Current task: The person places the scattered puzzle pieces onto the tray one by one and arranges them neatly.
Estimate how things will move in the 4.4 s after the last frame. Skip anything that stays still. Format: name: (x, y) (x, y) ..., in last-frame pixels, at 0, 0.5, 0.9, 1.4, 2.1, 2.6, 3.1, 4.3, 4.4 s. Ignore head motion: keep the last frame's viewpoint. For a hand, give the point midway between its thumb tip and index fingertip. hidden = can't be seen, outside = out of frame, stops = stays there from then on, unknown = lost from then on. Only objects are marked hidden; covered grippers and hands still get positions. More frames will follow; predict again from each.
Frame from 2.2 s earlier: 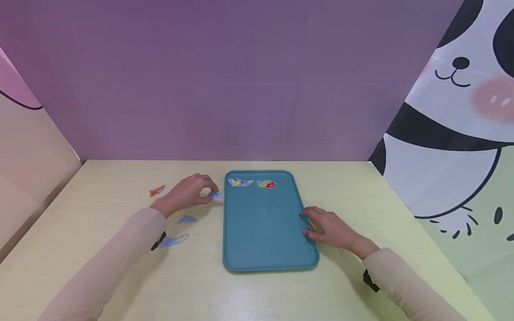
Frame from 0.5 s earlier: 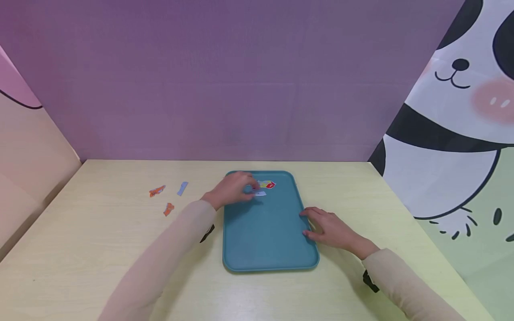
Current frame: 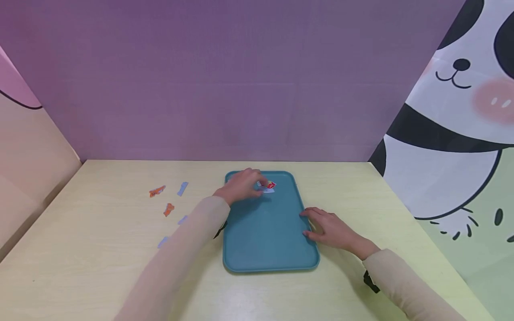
small pale blue patterned puzzle piece: (267, 191) (276, 188) (278, 186) (279, 185) (284, 187) (285, 188) (286, 187) (286, 188) hidden
left hand: (274, 190) (283, 187) (285, 185) (286, 184) (292, 185) stops

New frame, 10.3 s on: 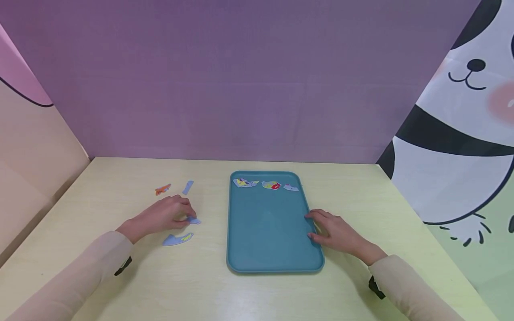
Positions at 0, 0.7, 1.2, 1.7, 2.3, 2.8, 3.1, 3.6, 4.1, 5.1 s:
blue triangular puzzle piece: (194, 220) (194, 217) (203, 213) (215, 209) (229, 201) (240, 196) (243, 194) stops
left hand: (204, 220) (205, 216) (213, 212) (225, 207) (240, 200) (250, 196) stops

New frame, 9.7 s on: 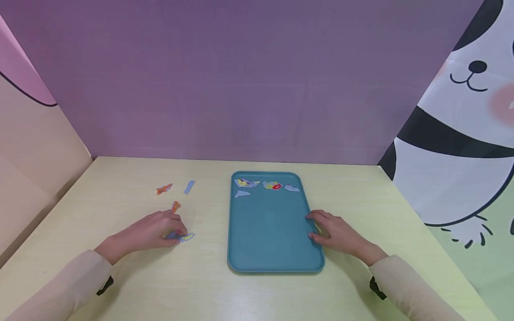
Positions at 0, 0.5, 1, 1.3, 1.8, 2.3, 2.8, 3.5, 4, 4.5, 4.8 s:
long curved blue and yellow puzzle piece: (180, 237) (180, 237) (180, 235) (180, 236) (184, 232) (194, 226) (206, 217) (230, 209) (245, 204) (255, 198) (257, 194)
left hand: (195, 238) (194, 236) (195, 236) (195, 235) (199, 230) (209, 225) (220, 216) (244, 209) (258, 204) (267, 197) (269, 194)

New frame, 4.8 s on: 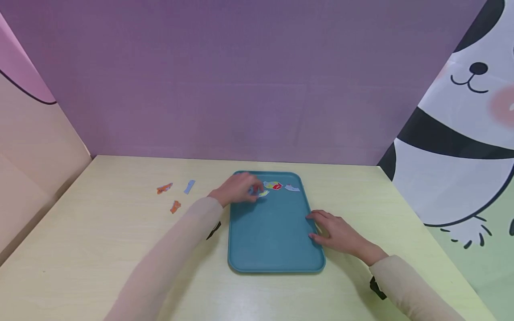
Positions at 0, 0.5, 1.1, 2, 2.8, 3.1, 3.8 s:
long curved blue and yellow puzzle piece: (258, 193) (263, 190) (266, 192) (269, 195) (269, 194) (270, 194) (265, 194)

